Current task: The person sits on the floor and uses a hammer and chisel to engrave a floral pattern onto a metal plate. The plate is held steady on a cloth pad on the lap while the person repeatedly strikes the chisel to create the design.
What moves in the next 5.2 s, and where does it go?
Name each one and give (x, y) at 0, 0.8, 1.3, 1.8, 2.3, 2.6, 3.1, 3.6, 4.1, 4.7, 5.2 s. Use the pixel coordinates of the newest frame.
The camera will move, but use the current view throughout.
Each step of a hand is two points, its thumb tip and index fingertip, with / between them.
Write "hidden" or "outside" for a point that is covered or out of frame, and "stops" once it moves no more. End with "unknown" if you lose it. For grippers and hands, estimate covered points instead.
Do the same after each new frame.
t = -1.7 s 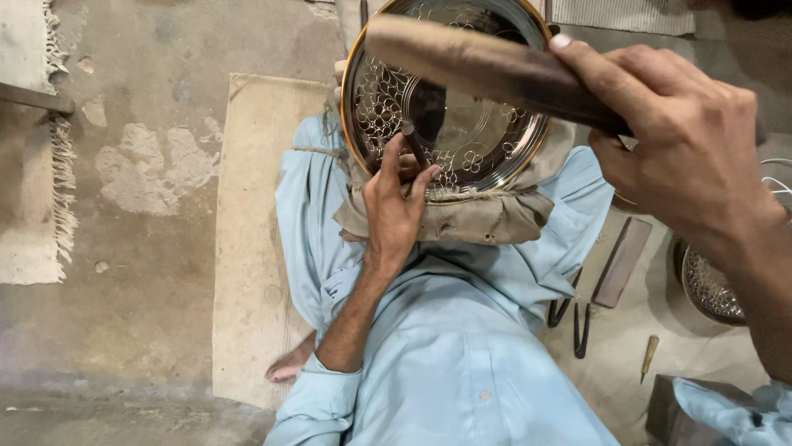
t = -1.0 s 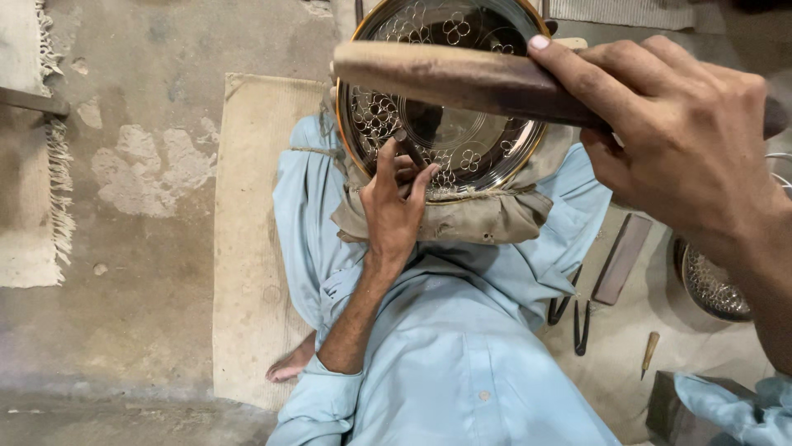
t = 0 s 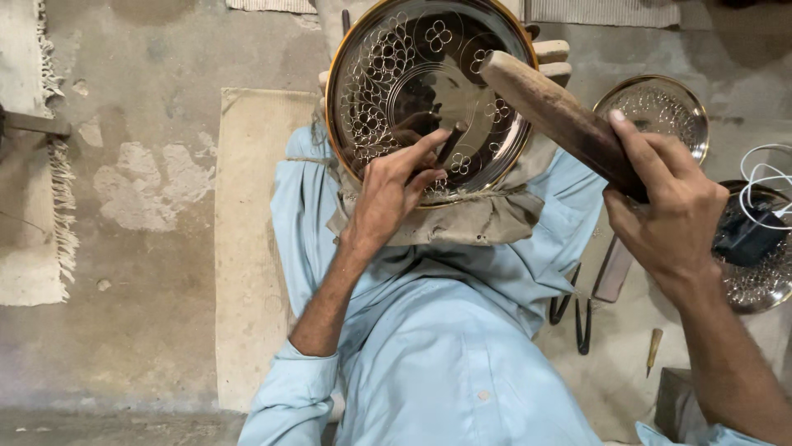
wooden mallet stick: (575, 130) (564, 145) (510, 91) (523, 113) (521, 115) (477, 173) (519, 168) (579, 147) (588, 140) (575, 158) (571, 121)
small dark metal chisel: (449, 146) (408, 149) (407, 151) (314, 154) (324, 144) (316, 116) (366, 143) (453, 153) (459, 156) (460, 152) (422, 148)
left hand: (441, 176)/(444, 127) (423, 171)/(401, 134) (421, 169)/(398, 136) (352, 176)/(314, 147) (355, 167)/(320, 137) (345, 143)/(311, 111) (389, 173)/(352, 124) (440, 177)/(453, 132) (443, 179)/(461, 135) (440, 181)/(454, 135) (429, 172)/(422, 130)
right hand: (616, 183)/(621, 121) (611, 182)/(587, 128) (564, 118)/(533, 45) (544, 170)/(556, 135) (522, 164)/(534, 116) (506, 225)/(503, 173) (519, 224)/(533, 172) (562, 217)/(599, 158) (598, 199)/(618, 138) (595, 189)/(582, 136) (593, 142)/(546, 100)

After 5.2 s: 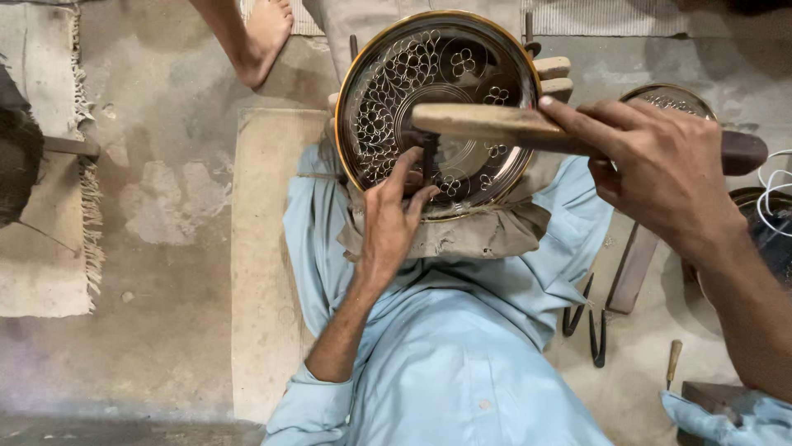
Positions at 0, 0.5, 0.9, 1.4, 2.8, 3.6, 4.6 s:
wooden mallet stick: (575, 133) (577, 126) (588, 127) (543, 101) (562, 160) (575, 229) (534, 94)
small dark metal chisel: (428, 161) (408, 161) (425, 152) (429, 153) (454, 158) (461, 163) (412, 161)
left hand: (435, 184)/(427, 143) (429, 184)/(408, 149) (430, 180)/(415, 138) (428, 180)/(421, 141) (442, 187)/(447, 143) (441, 185)/(464, 143) (429, 186)/(405, 148)
right hand: (599, 153)/(549, 113) (590, 137)/(537, 102) (610, 137)/(558, 102) (579, 146)/(556, 73) (593, 194)/(576, 141) (584, 268)/(598, 216) (578, 123)/(534, 61)

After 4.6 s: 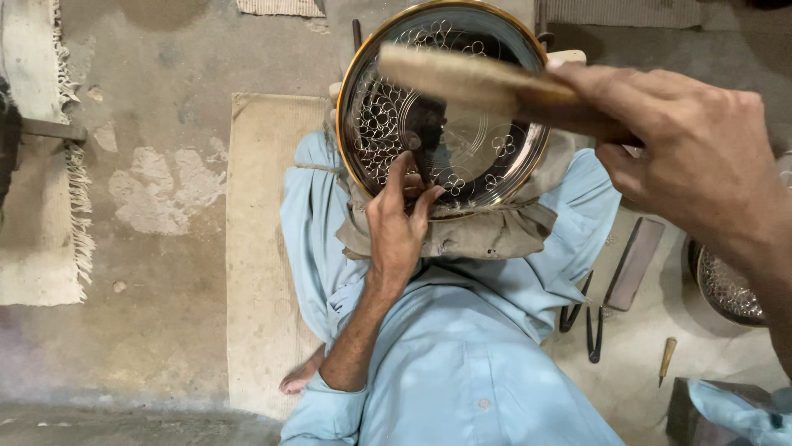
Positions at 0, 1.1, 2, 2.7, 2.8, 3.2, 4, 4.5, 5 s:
wooden mallet stick: (557, 102) (562, 109) (593, 150) (615, 172) (620, 159) (581, 106) (578, 113) (586, 123) (602, 133)
small dark metal chisel: (418, 164) (422, 164) (453, 161) (443, 168) (436, 166) (429, 168) (424, 171) (424, 174) (437, 164)
left hand: (436, 190)/(411, 150) (442, 187)/(412, 151) (449, 187)/(446, 144) (449, 191)/(438, 147) (445, 192)/(427, 150) (439, 193)/(416, 151) (446, 190)/(413, 153) (446, 190)/(419, 154) (447, 190)/(429, 151)
right hand: (602, 133)/(560, 66) (588, 119)/(544, 74) (620, 191)/(592, 126) (636, 204)/(625, 147) (638, 195)/(626, 135) (619, 142)/(590, 72) (606, 148)/(566, 82) (613, 178)/(555, 90) (620, 191)/(588, 109)

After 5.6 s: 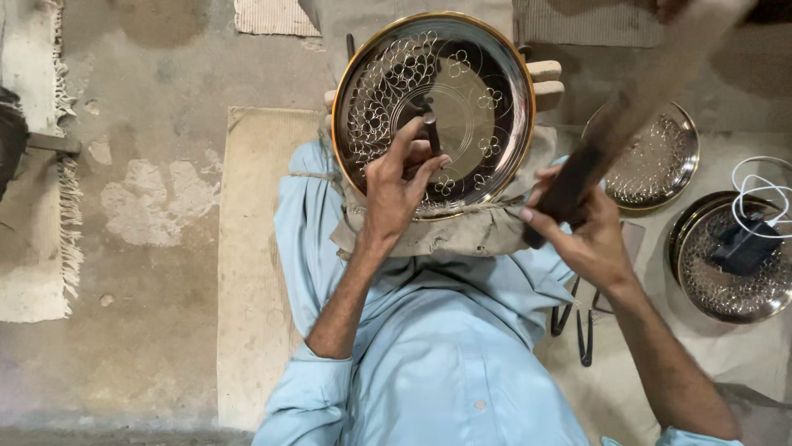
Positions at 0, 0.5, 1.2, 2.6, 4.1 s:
wooden mallet stick: (625, 118) (592, 135) (606, 145) (588, 161) (520, 118)
small dark metal chisel: (433, 136) (473, 140) (486, 153) (477, 150) (424, 138)
left hand: (443, 160)/(425, 117) (456, 163)/(475, 123) (458, 173)/(491, 136) (451, 170)/(481, 130) (438, 154)/(421, 122)
right hand: (528, 217)/(540, 177) (580, 196)/(620, 141) (600, 200)/(634, 149) (589, 202)/(617, 156) (577, 147)/(583, 111)

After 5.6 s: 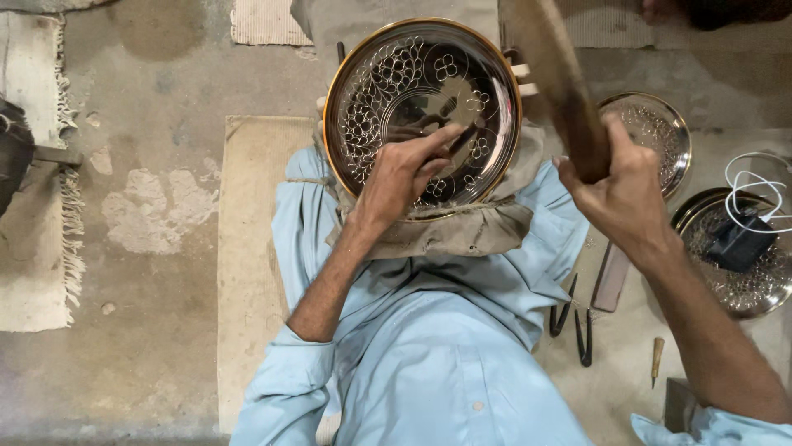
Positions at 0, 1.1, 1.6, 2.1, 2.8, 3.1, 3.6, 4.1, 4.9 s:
wooden mallet stick: (567, 87) (565, 143) (560, 102) (497, 74) (505, 107) (515, 93) (578, 126) (541, 155) (611, 108)
small dark metal chisel: (462, 141) (455, 138) (455, 140) (426, 135) (420, 143) (442, 137) (466, 150) (459, 138) (467, 145)
left hand: (450, 163)/(460, 123) (445, 163)/(453, 117) (440, 163)/(450, 118) (430, 159)/(415, 118) (428, 158)/(412, 123) (437, 159)/(434, 118) (445, 170)/(469, 133) (439, 160)/(457, 120) (445, 165)/(467, 126)
right hand: (563, 165)/(583, 136) (551, 203)/(584, 172) (586, 156)/(604, 98) (557, 110)/(546, 59) (558, 120)/(525, 80) (570, 130)/(566, 86) (563, 171)/(582, 157) (564, 207)/(572, 174) (570, 170)/(587, 152)

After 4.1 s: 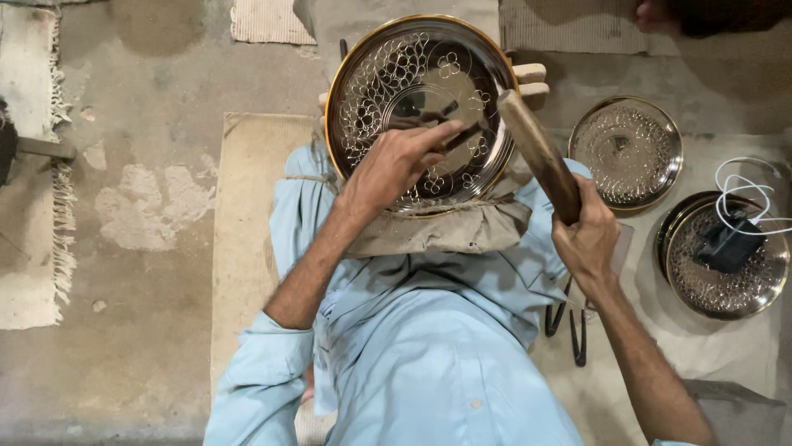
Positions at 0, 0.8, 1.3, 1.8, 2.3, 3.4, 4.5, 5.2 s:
wooden mallet stick: (542, 159) (614, 113) (612, 98) (553, 71) (478, 89) (489, 81) (567, 143) (535, 135)
small dark metal chisel: (463, 138) (470, 145) (469, 144) (444, 135) (412, 140) (441, 140) (455, 139) (464, 147)
left hand: (442, 159)/(462, 119) (448, 164)/(471, 126) (441, 161)/(470, 125) (435, 161)/(436, 115) (419, 157)/(405, 126) (432, 165)/(431, 128) (440, 164)/(452, 121) (439, 168)/(462, 132)
right hand: (564, 210)/(572, 178) (572, 173)/(589, 156) (559, 169)/(578, 143) (562, 133)/(590, 89) (533, 98)/(504, 56) (549, 126)/(541, 80) (566, 198)/(583, 172) (573, 187)/(582, 139)

